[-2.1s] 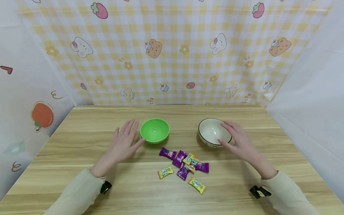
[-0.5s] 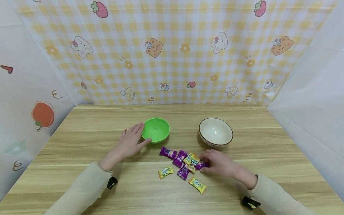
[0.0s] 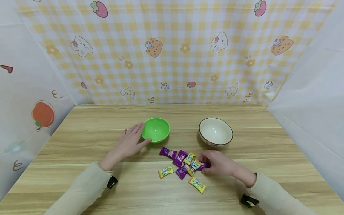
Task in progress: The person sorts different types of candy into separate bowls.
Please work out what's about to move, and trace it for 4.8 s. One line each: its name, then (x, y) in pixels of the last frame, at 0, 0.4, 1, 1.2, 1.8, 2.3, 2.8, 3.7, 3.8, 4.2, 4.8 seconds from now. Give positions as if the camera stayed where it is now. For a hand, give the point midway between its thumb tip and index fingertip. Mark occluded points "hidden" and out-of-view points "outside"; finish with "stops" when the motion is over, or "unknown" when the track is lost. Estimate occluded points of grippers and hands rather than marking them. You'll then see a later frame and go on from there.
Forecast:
purple wrapped candy: (204, 166) (201, 161) (196, 151) (190, 145) (179, 134) (172, 126) (164, 125) (154, 134) stops
right hand: (199, 168) (199, 166) (194, 155) (189, 148) (178, 136) (169, 127) (164, 124) (172, 135) (172, 138) (170, 146) (167, 151)

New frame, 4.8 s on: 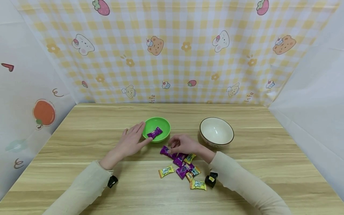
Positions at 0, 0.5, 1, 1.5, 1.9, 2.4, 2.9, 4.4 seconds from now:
purple wrapped candy: (168, 152) (167, 151) (168, 150) (170, 147) (172, 143) (177, 136) (172, 127) (151, 131)
right hand: (167, 150) (166, 152) (167, 152) (169, 148) (171, 144) (174, 135) (170, 127) (171, 132)

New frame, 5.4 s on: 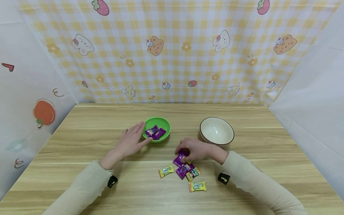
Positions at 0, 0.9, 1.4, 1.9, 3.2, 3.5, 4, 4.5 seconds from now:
purple wrapped candy: (181, 158) (180, 156) (180, 152) (179, 144) (170, 123) (165, 125) (155, 133) (155, 133)
right hand: (177, 159) (178, 159) (178, 153) (177, 144) (167, 123) (163, 124) (164, 124) (167, 133)

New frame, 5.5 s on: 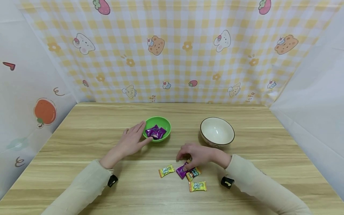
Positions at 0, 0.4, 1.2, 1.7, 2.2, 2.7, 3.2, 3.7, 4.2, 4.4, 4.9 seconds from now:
purple wrapped candy: (183, 171) (183, 171) (184, 169) (183, 162) (182, 150) (179, 136) (172, 126) (165, 122) (158, 132) stops
right hand: (178, 166) (181, 170) (183, 170) (182, 164) (180, 151) (177, 137) (170, 126) (163, 121) (161, 122) (163, 121) (170, 119)

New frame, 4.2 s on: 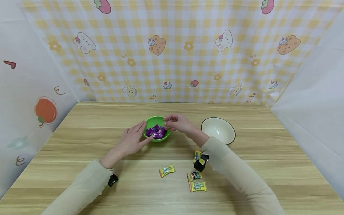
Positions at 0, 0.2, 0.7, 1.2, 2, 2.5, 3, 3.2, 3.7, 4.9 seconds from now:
yellow wrapped candy: (167, 171) (167, 171) (167, 171) (167, 171) (167, 171) (167, 171) (167, 171) (167, 171) (168, 170) (177, 163)
right hand: (162, 122) (163, 121) (171, 119) (188, 125) (213, 131) (218, 132) (219, 133) (220, 133) stops

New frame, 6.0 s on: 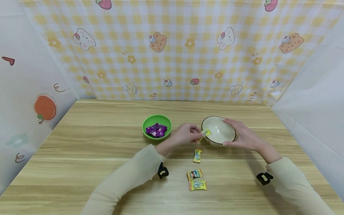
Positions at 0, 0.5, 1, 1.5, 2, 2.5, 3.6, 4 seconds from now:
yellow wrapped candy: (206, 133) (214, 126) (219, 133) stops
yellow wrapped candy: (197, 156) (197, 156) (197, 156) (197, 156) (197, 158) (195, 152) (199, 141) (208, 135)
left hand: (202, 137) (211, 130) (206, 129) (197, 145) (199, 152) (196, 153) (201, 139) (209, 133)

